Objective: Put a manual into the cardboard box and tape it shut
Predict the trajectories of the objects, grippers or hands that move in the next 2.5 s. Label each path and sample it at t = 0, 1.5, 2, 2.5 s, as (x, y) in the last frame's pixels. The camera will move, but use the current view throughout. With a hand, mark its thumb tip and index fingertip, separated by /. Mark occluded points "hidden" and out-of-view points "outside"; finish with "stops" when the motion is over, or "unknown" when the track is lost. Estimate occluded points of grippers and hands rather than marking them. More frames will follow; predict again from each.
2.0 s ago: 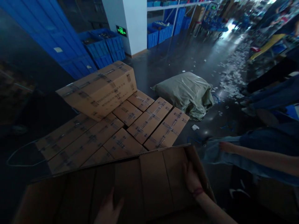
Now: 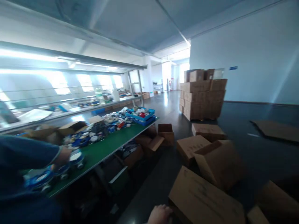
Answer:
blue and white manual: (35, 116) hidden (107, 115) (131, 118)

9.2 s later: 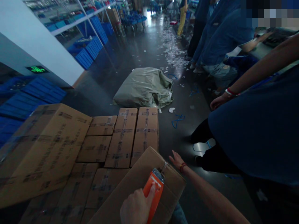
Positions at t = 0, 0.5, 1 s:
orange tape dispenser: (152, 192) (145, 212) hidden
left hand: (153, 188)/(146, 202) (142, 214)/(134, 215) unknown

